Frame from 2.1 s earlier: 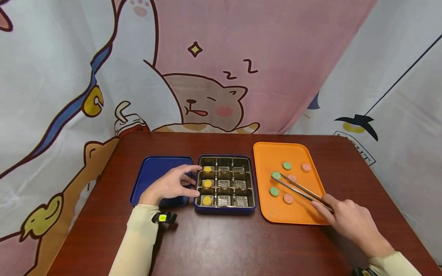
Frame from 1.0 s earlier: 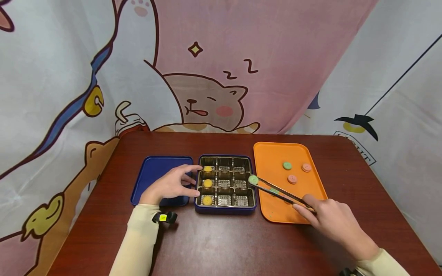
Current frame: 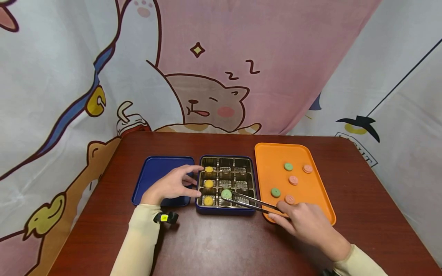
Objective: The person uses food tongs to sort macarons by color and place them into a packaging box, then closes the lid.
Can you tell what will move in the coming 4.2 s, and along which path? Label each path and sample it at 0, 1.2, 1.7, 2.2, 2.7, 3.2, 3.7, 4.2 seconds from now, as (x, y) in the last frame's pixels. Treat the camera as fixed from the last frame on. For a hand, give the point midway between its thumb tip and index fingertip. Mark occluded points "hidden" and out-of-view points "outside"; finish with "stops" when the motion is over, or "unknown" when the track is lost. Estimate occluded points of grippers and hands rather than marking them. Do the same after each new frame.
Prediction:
metal food tongs: (258, 205) (264, 203) (271, 200) (285, 199) (293, 200) (299, 202) (303, 205) (304, 205)
right hand: (282, 218) (286, 213) (292, 210) (311, 217) (319, 219) (324, 221) (328, 223) (328, 223)

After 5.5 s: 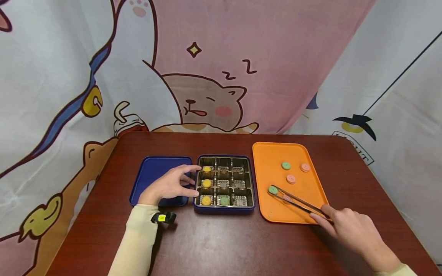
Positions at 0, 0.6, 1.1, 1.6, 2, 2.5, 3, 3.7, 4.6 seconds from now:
metal food tongs: (300, 204) (300, 204) (299, 203) (298, 198) (290, 196) (274, 193) (256, 189) (253, 188) (262, 188)
green macaron: (273, 189) (272, 189) (272, 188) (269, 182) (261, 179) (244, 178) (227, 178) (224, 184) (224, 184)
right hand: (324, 220) (324, 221) (323, 220) (322, 215) (315, 212) (297, 207) (280, 203) (277, 201) (285, 202)

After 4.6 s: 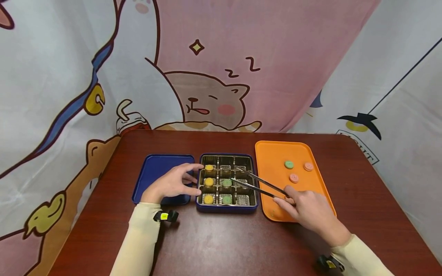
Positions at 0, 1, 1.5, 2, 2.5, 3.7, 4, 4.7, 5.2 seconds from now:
metal food tongs: (264, 187) (295, 180) (308, 178) (314, 177) stops
right hand: (288, 202) (318, 196) (330, 195) (335, 194) (334, 192) (330, 194) (330, 194) (331, 195) (328, 193)

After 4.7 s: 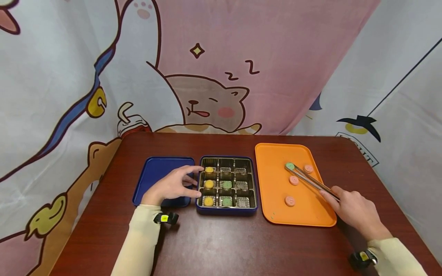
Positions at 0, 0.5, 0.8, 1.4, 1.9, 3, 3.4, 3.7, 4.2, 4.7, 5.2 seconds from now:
metal food tongs: (314, 182) (312, 181) (304, 179) (285, 180) (265, 178) (253, 174) (253, 175) (259, 175) (274, 176) (293, 183) (304, 192)
green macaron: (290, 166) (286, 163) (278, 163) (258, 164) (237, 165) (226, 170) stops
right hand: (331, 197) (328, 195) (322, 193) (306, 193) (286, 191) (275, 187) (276, 188) (281, 189) (294, 188) (316, 200) (327, 210)

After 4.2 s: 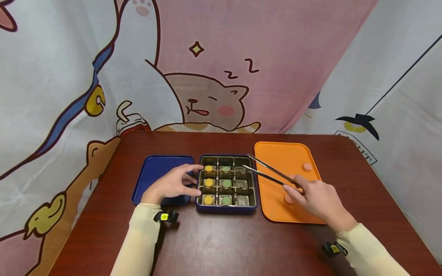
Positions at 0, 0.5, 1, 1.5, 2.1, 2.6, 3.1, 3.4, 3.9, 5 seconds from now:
metal food tongs: (274, 175) (292, 181) (303, 190) (308, 203) (313, 210) (317, 212) (318, 213) (318, 213) (317, 213) (294, 206)
pink macaron: (289, 199) (289, 199) (289, 199) (289, 199) (289, 199) (289, 197) (288, 197) (288, 197) (287, 196) (263, 191)
right hand: (294, 186) (315, 198) (326, 208) (332, 220) (338, 227) (342, 229) (341, 230) (342, 230) (341, 229) (320, 222)

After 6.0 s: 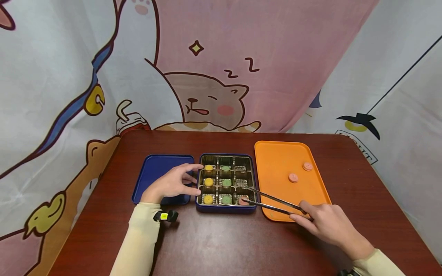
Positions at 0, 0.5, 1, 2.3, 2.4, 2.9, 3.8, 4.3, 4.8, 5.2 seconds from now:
metal food tongs: (278, 205) (278, 205) (287, 200) (318, 192) (318, 192) (318, 194) (318, 194) (318, 194) (310, 192) (297, 190)
pink macaron: (294, 178) (294, 178) (294, 178) (294, 178) (294, 178) (293, 178) (293, 177) (292, 176) (282, 173) (269, 173)
right hand: (304, 219) (305, 219) (313, 216) (339, 212) (340, 212) (339, 213) (339, 214) (338, 212) (332, 209) (320, 208)

